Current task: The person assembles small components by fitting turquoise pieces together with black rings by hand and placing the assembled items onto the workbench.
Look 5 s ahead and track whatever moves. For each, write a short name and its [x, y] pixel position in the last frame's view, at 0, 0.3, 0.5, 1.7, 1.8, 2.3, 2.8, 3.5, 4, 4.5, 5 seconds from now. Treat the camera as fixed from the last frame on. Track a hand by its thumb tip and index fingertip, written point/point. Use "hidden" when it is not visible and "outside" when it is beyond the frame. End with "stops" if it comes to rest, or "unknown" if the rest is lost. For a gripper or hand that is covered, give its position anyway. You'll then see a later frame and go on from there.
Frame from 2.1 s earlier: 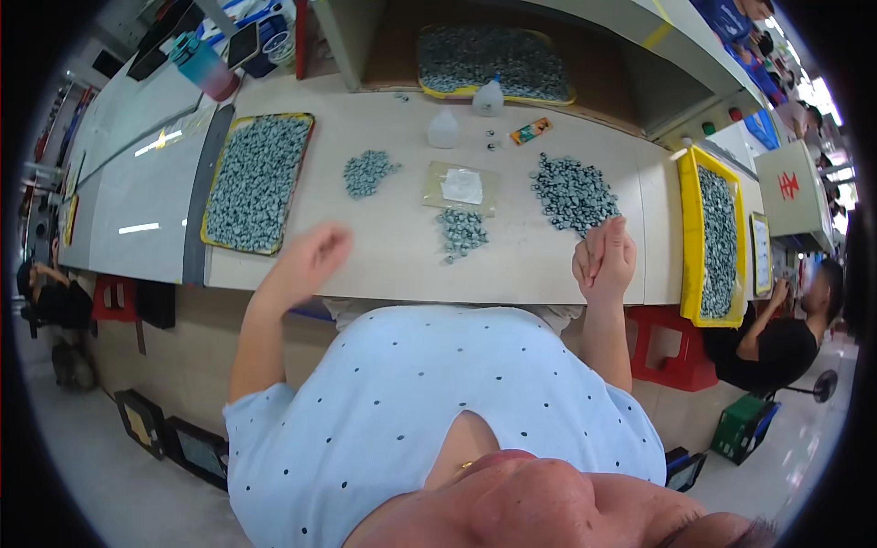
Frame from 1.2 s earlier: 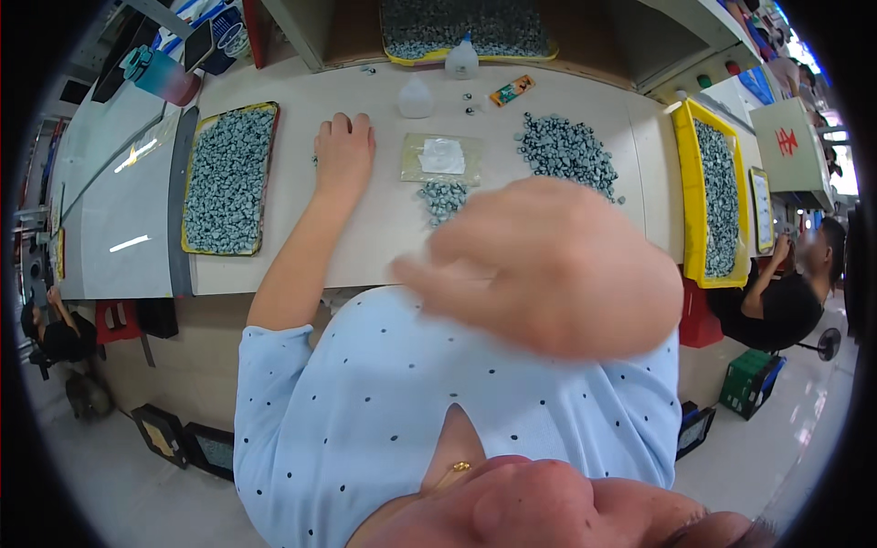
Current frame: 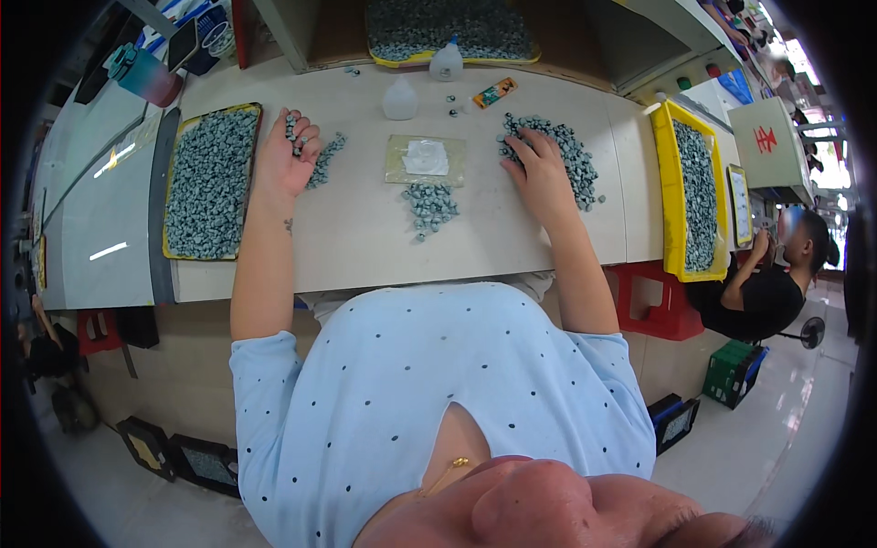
handful of turquoise pieces: [295, 136] [285, 142] [275, 144] [338, 147] [331, 147] [333, 143] [327, 127] [318, 125] [314, 124] [314, 127] [323, 129]
left hand: [290, 110]/[295, 118] [277, 117]/[281, 124] [267, 121]/[271, 125] [351, 123]/[365, 111] [341, 122]/[352, 112] [339, 112]/[349, 108] [336, 102]/[341, 100] [322, 99]/[325, 98] [318, 98]/[323, 96] [317, 100]/[323, 99] [327, 100]/[333, 99]
right hand: [510, 159]/[514, 139] [505, 157]/[504, 144] [502, 157]/[500, 144] [574, 173]/[582, 164] [573, 177]/[585, 173] [549, 179]/[560, 177] [584, 226]/[579, 157] unknown

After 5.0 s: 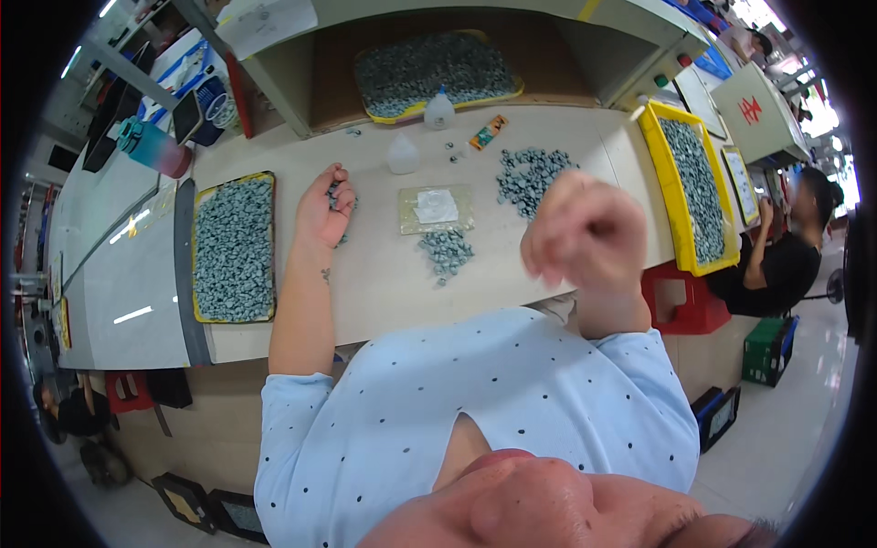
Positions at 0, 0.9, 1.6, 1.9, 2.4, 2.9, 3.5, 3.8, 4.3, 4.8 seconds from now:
handful of turquoise pieces: [333, 196] [346, 211] [361, 214] [367, 215] [378, 218] [378, 216] hidden hidden hidden hidden
turquoise piece with black ring: hidden hidden [427, 200] [416, 205] [409, 208] [423, 199] [418, 192] [415, 189] [411, 184] [397, 192]
left hand: [333, 169]/[338, 167] [349, 169]/[361, 167] [411, 204]/[428, 208] [401, 200]/[417, 206] [398, 204]/[409, 206] [400, 206]/[407, 203] [374, 190]/[383, 195] [375, 189]/[385, 200] [383, 192]/[392, 205] [386, 193]/[387, 212]
right hand: [565, 258]/[547, 219] [496, 205]/[483, 190] [439, 201]/[425, 188] [422, 207]/[411, 193] [418, 210]/[408, 198] [430, 204]/[424, 193] [431, 207]/[413, 193] [427, 204]/[410, 191] [417, 190]/[414, 182] [408, 199]/[401, 188]

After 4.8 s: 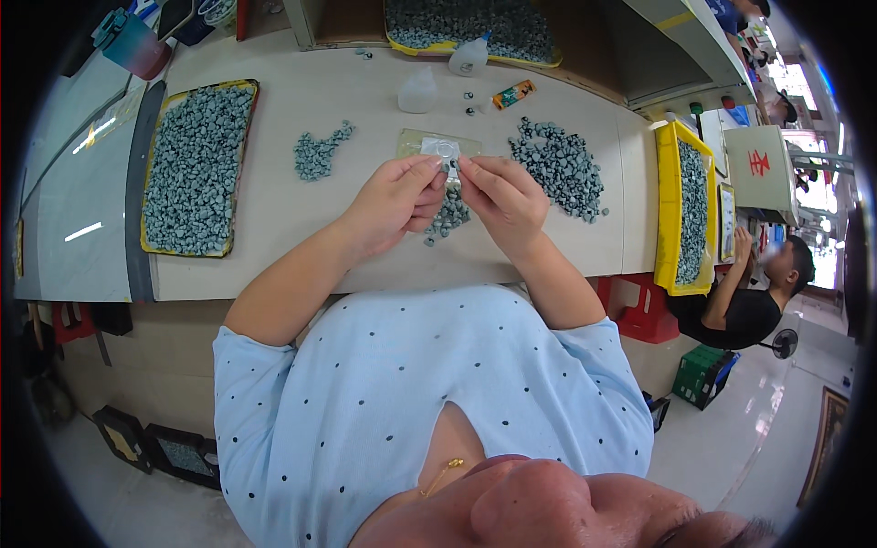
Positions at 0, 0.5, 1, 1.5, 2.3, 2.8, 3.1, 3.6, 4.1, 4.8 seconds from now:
handful of turquoise pieces: hidden hidden [413, 182] hidden hidden [408, 182] [407, 182] [405, 183] [404, 183] [397, 159]
turquoise piece with black ring: hidden hidden hidden hidden [461, 177] [450, 182] [438, 182] [431, 185] [460, 170] [462, 160]
left hand: [437, 160]/[433, 185] [439, 158]/[428, 185] [441, 164]/[444, 184] [459, 204]/[442, 218] [454, 182]/[460, 193] [442, 179]/[449, 187] [435, 182]/[444, 189] [425, 186]/[433, 200] [437, 179]/[448, 186] [423, 152]/[431, 148]
right hand: [463, 176]/[464, 162] [457, 178]/[459, 165] [453, 177]/[462, 166] [528, 148]/[527, 139] [469, 189]/[462, 169] [460, 183]/[464, 171] [445, 191]/[443, 171] [445, 196]/[433, 178] [473, 185]/[468, 170] [469, 176]/[461, 154]

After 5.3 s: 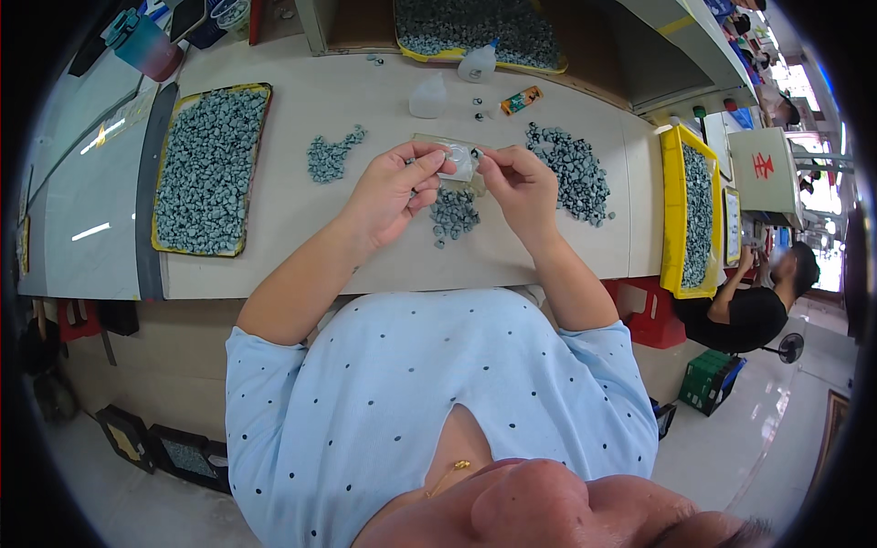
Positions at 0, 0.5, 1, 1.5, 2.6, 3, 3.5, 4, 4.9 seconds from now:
handful of turquoise pieces: [410, 163] hidden hidden hidden hidden hidden hidden hidden [452, 185]
turquoise piece with black ring: [476, 155] [461, 165] [454, 170] [451, 172] [495, 177] [482, 177] stops
left hand: [439, 153]/[445, 151] [445, 156]/[446, 173] [444, 161]/[443, 184] [445, 160]/[446, 182] [486, 166]/[484, 186] [477, 165]/[476, 185] [476, 165]/[476, 184] [479, 168]/[479, 187] [481, 174]/[474, 184]
right hand: [479, 166]/[478, 153] [472, 177]/[470, 162] [465, 184]/[464, 168] [456, 186]/[459, 178] [715, 305]/[664, 321] [704, 297]/[657, 315] [703, 302]/[660, 319] [706, 313]/[666, 327] [522, 189]/[514, 178]

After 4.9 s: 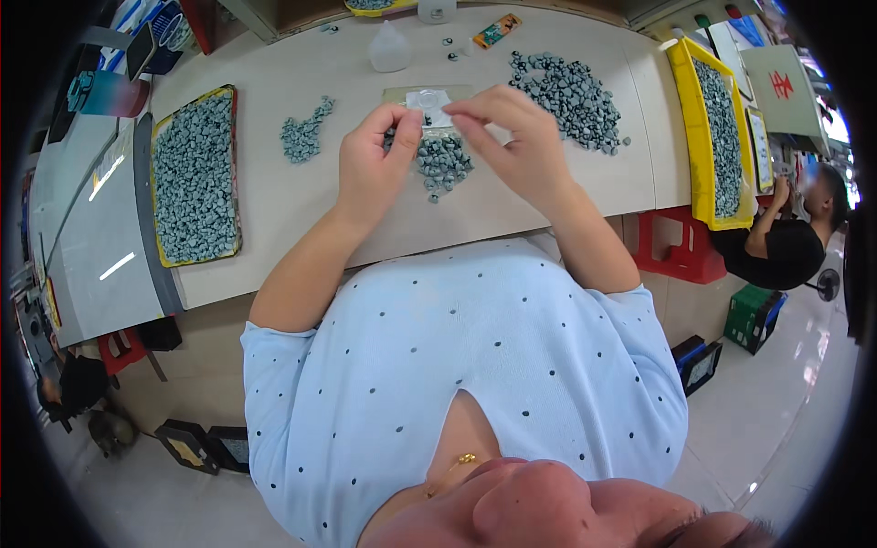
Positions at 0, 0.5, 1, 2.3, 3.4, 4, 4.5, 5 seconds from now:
handful of turquoise pieces: [389, 138] [407, 150] [385, 146] hidden hidden hidden hidden hidden
turquoise piece with black ring: hidden hidden hidden [421, 112] hidden [426, 75] [404, 95] [397, 94]
left hand: [418, 116]/[418, 131] [439, 141]/[429, 158] [392, 132]/[404, 121] [390, 126]/[412, 135] [343, 93]/[369, 91] [341, 90]/[359, 80] [351, 92]/[359, 83] [341, 92]/[353, 91]
right hand: [469, 122]/[455, 111] [534, 85]/[524, 75] [507, 95]/[497, 82] [439, 124]/[427, 110] [432, 115]/[413, 96] [437, 78]/[435, 83] [420, 114]/[412, 96] [411, 113]/[405, 96]

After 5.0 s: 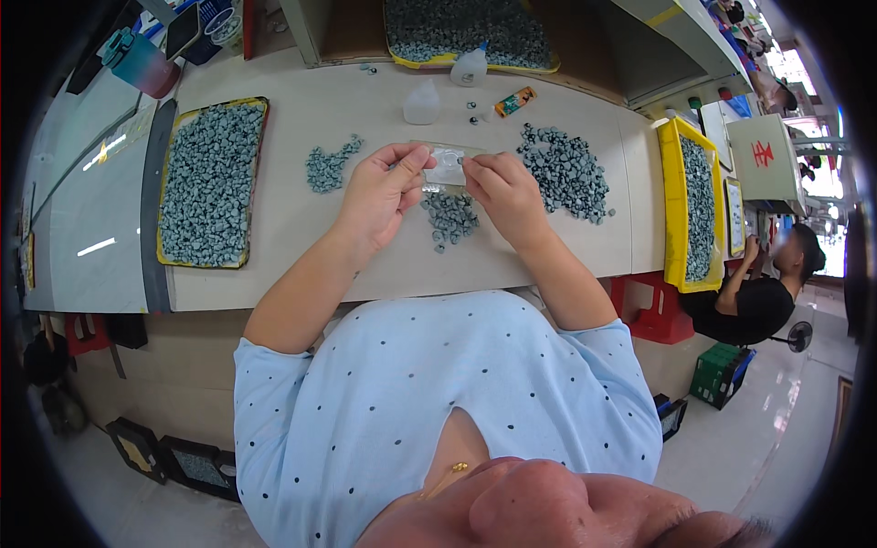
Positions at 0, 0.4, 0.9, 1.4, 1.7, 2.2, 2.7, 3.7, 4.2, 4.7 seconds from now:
handful of turquoise pieces: hidden hidden hidden [417, 182] [425, 185] [439, 198] [431, 191] [414, 175] [401, 172] [397, 169]
turquoise piece with black ring: [462, 162] [459, 160] [446, 172] [454, 175] [461, 180] hidden hidden hidden hidden hidden
turquoise piece with black ring: hidden hidden hidden hidden hidden hidden [485, 161] [468, 164] [457, 161] [454, 159]
left hand: [422, 149]/[428, 150] [433, 155]/[442, 179] [435, 161]/[439, 185] [444, 169]/[443, 186] [454, 175]/[452, 188] [465, 200]/[459, 210] [450, 172]/[457, 185] [444, 167]/[450, 163] [431, 163]/[437, 153] [425, 157]/[427, 157]
right hand: [469, 180]/[470, 166] [467, 170]/[472, 163] [458, 181]/[458, 173] [462, 185]/[463, 174] [466, 190]/[464, 179] [534, 155]/[526, 142] [498, 171]/[490, 158] [482, 182]/[474, 161] [473, 182]/[464, 161] [467, 179]/[459, 159]

